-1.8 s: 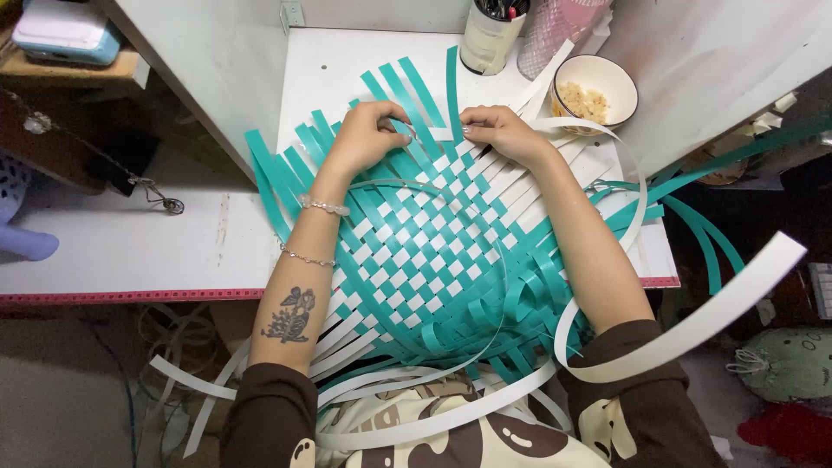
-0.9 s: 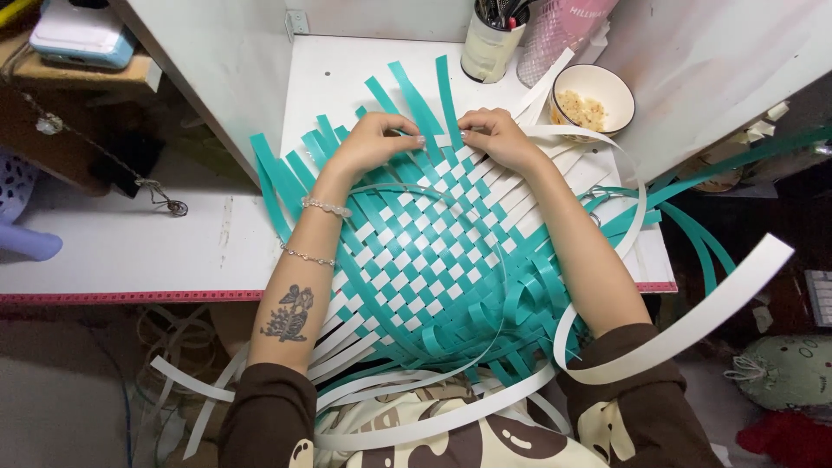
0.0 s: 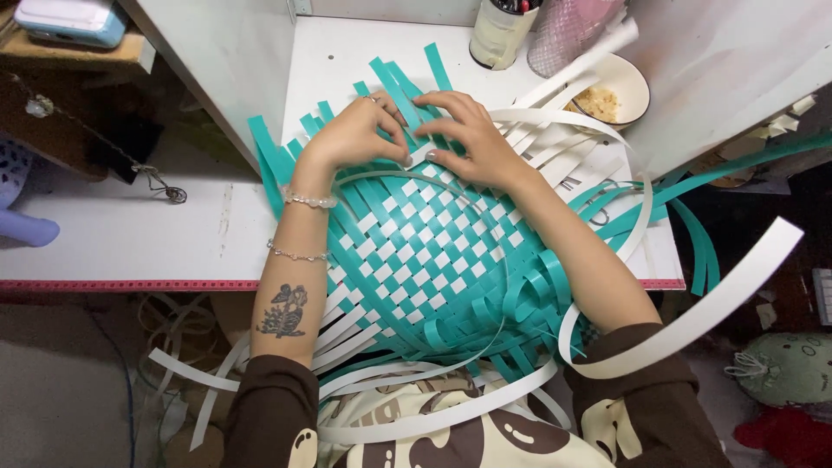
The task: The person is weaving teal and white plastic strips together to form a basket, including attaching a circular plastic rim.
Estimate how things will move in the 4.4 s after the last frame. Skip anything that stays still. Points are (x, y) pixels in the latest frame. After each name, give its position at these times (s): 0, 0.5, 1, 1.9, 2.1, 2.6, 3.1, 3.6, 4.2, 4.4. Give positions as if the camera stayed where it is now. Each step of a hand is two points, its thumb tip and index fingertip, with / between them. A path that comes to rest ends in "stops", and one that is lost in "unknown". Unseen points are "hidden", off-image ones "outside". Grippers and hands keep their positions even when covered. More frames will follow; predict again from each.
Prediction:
long white plastic weaving strip: (421, 152) (413, 155) (412, 126) (423, 128) (422, 130) (424, 135) (425, 135) (405, 165) (387, 150) (384, 137)
left hand: (417, 158)/(408, 154) (394, 152)/(391, 158) (399, 116)/(399, 120) (401, 117)/(394, 102) (403, 120)/(398, 106) (393, 122)/(370, 101) (411, 134)/(413, 126) (390, 172)/(387, 172) (385, 170)/(370, 153) (395, 166)/(372, 151)
right hand: (420, 152)/(411, 134) (421, 159)/(415, 133) (420, 156)/(411, 107) (426, 130)/(421, 133) (425, 134)/(421, 137) (425, 142)/(424, 141) (425, 138)/(425, 135) (431, 130)/(432, 84) (403, 176)/(396, 138) (406, 167)/(400, 130)

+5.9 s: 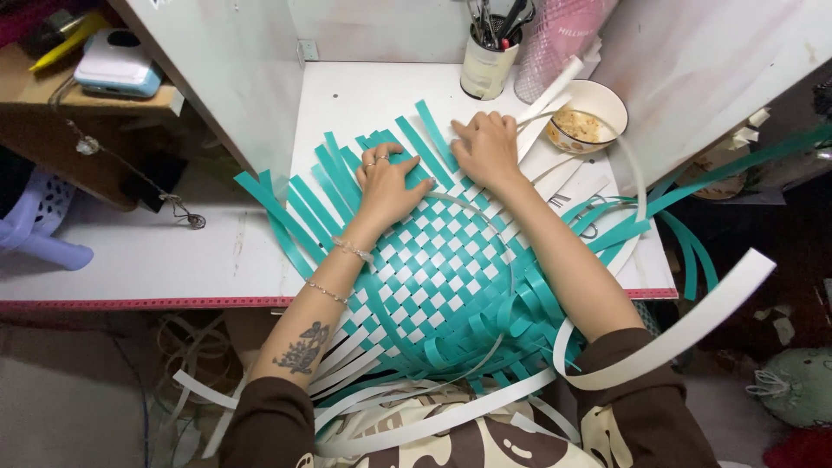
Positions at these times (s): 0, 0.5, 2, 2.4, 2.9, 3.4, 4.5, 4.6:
long white plastic weaving strip: (536, 120) (525, 143) (432, 136) (426, 139) (427, 146) (437, 149) (417, 164) (418, 165)
left hand: (429, 184)/(417, 162) (420, 183)/(414, 162) (429, 160)/(381, 146) (422, 164)/(416, 153) (417, 160)/(414, 156) (412, 162)/(409, 158) (412, 167)/(406, 153) (410, 168)/(405, 152)
right hand: (456, 138)/(452, 127) (453, 134)/(446, 128) (439, 142)/(434, 136) (438, 143)/(436, 124) (445, 138)/(444, 131) (443, 137)/(441, 131) (430, 162)/(430, 142) (430, 166)/(428, 144)

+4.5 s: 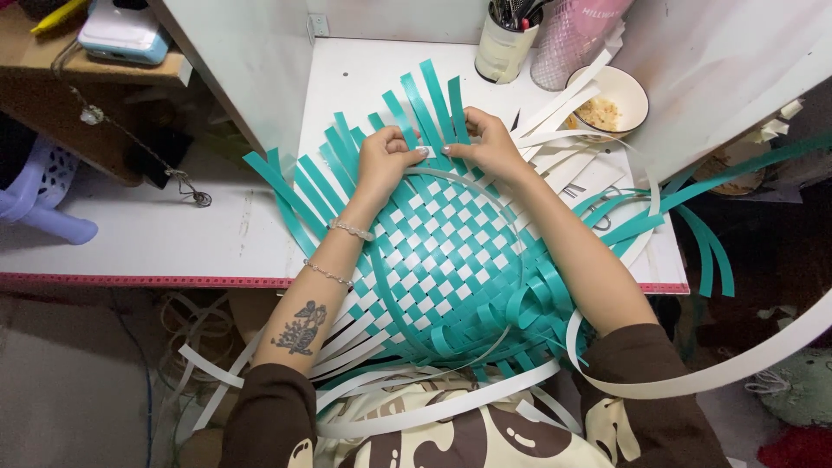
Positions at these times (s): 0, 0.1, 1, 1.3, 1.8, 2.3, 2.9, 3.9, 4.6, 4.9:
long white plastic weaving strip: (426, 152) (427, 153) (434, 152) (430, 151) (428, 152) (423, 153) (412, 173) (414, 177) (397, 180) (399, 175)
left hand: (420, 155)/(414, 140) (419, 156)/(414, 139) (426, 154)/(426, 153) (412, 153)/(409, 169) (414, 162)/(423, 159) (409, 157)/(412, 166) (389, 164)/(391, 165) (413, 183)/(400, 157) (383, 173)/(362, 170) (382, 161)/(364, 155)
right hand: (440, 151)/(441, 129) (439, 155)/(439, 132) (441, 150)/(447, 134) (440, 151)/(445, 133) (435, 147)/(442, 124) (426, 151)/(424, 117) (416, 168)/(428, 166) (415, 177)/(419, 176) stops

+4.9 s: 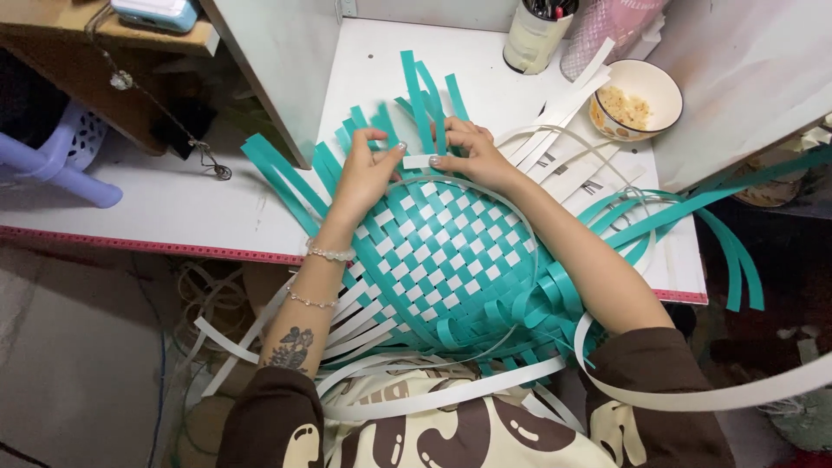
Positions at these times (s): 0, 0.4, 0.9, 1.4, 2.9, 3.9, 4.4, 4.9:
long white plastic weaving strip: (417, 161) (425, 149) (425, 150) (426, 154) (407, 183) (401, 182) (404, 180) (403, 170)
left hand: (401, 146)/(384, 139) (405, 158)/(400, 155) (402, 159)/(405, 150) (411, 160)/(411, 142) (389, 191)/(382, 198) (385, 184)/(389, 183) (394, 183)/(385, 172) (385, 174)/(365, 158)
right hand: (427, 161)/(436, 161) (429, 147)/(434, 155) (429, 146)/(430, 149) (432, 154)/(428, 144) (429, 155)/(423, 136) (409, 175)/(407, 141) (415, 182)/(408, 145) (415, 170)/(419, 166)

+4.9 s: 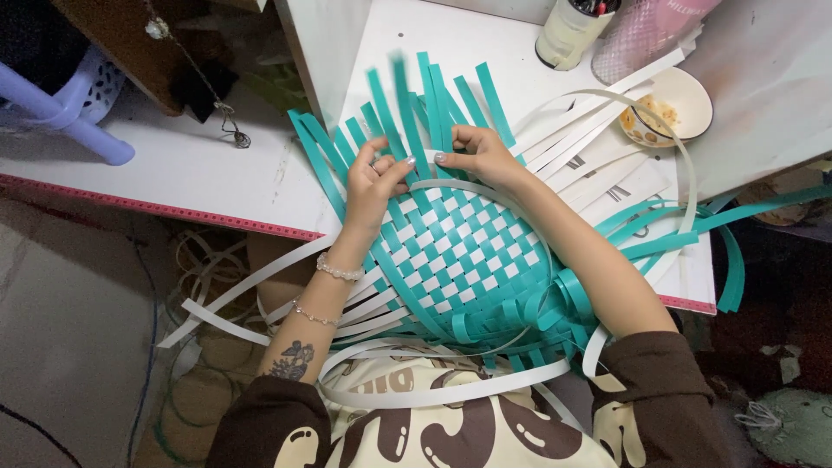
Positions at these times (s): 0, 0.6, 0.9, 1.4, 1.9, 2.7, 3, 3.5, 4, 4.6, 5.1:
teal and white woven basket panel: (463, 250) (461, 251) (458, 251) (457, 252) (456, 251) (451, 252) (451, 253) (451, 252) (444, 247) (438, 244) (446, 247)
long white plastic weaving strip: (428, 157) (425, 174) (420, 176) (415, 182) (414, 184) (405, 188) (405, 189) (385, 205) stops
left hand: (412, 160)/(390, 141) (414, 175)/(414, 167) (408, 179)/(403, 178) (401, 188)/(395, 180) (408, 185)/(371, 154) (384, 189)/(398, 184) (400, 189)/(404, 174) (367, 217)/(368, 198) (380, 212)/(382, 191) (370, 201)/(352, 192) (374, 197)/(358, 199)
right hand: (439, 159)/(444, 155) (433, 170)/(442, 156) (434, 157)/(441, 153) (439, 155)/(442, 146) (415, 180)/(423, 175) (410, 184)/(424, 184) (410, 183)/(421, 182) (411, 176)/(407, 137) (395, 207)/(402, 188) (385, 201)/(389, 193) (387, 201)/(391, 192)

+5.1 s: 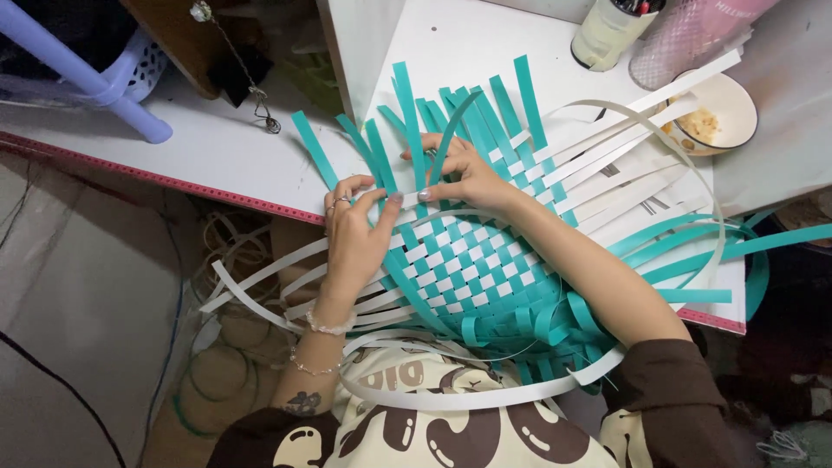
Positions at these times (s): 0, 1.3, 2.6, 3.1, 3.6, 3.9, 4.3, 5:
long white plastic weaving strip: (410, 200) (406, 206) (374, 220) (378, 221) (372, 220) (376, 219) (383, 218) (381, 229)
left hand: (399, 195)/(383, 196) (388, 221)/(379, 195) (353, 222)/(339, 208) (370, 232)/(357, 220) (349, 249)/(358, 230) (358, 225)/(376, 208) (369, 238)/(363, 234) (364, 252)/(351, 250)
right hand: (412, 200)/(416, 191) (412, 204)/(413, 194) (401, 213)/(386, 179) (404, 211)/(393, 183) (403, 205)/(396, 184) (404, 206)/(397, 187) (420, 178)/(412, 168) (486, 191)/(484, 147)

